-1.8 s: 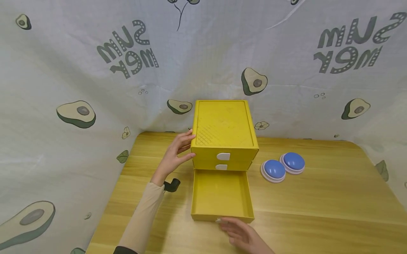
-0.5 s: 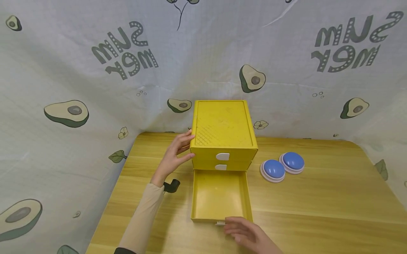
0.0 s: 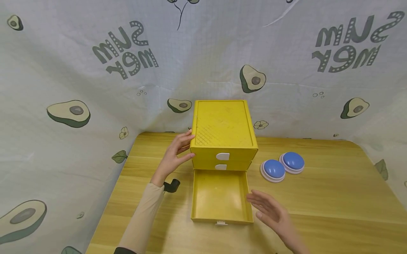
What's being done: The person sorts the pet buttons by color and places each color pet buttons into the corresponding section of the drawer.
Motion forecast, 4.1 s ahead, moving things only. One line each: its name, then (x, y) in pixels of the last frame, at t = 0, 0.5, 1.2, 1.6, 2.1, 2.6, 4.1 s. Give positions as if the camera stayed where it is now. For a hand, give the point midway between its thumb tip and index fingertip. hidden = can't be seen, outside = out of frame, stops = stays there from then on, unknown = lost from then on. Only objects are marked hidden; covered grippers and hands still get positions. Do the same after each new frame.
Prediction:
right hand: (263, 204) (281, 185) (287, 172) (287, 171) (286, 170) (286, 169) (284, 177)

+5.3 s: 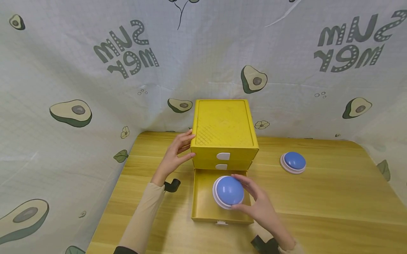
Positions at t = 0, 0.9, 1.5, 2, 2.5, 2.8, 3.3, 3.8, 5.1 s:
blue pet button: (228, 192) (210, 200) (208, 208) stops
right hand: (240, 192) (218, 200) (217, 198) (227, 193) (252, 183) (264, 178) (286, 170) (300, 166) (308, 161)

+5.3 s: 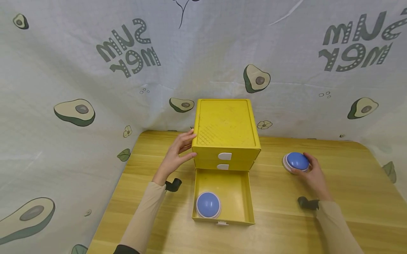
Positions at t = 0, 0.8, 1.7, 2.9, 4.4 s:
blue pet button: (296, 162) (297, 162) (276, 174) (240, 191) (233, 196)
right hand: (308, 161) (309, 159) (287, 173) (250, 192) (244, 194)

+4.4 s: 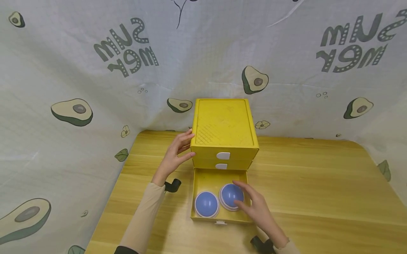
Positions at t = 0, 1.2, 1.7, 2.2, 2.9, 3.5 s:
yellow plastic drawer: (221, 196) (221, 196) (221, 196) (220, 192) (220, 181) (220, 173)
right hand: (242, 194) (232, 234) (230, 233) (230, 228) (229, 202) (228, 183)

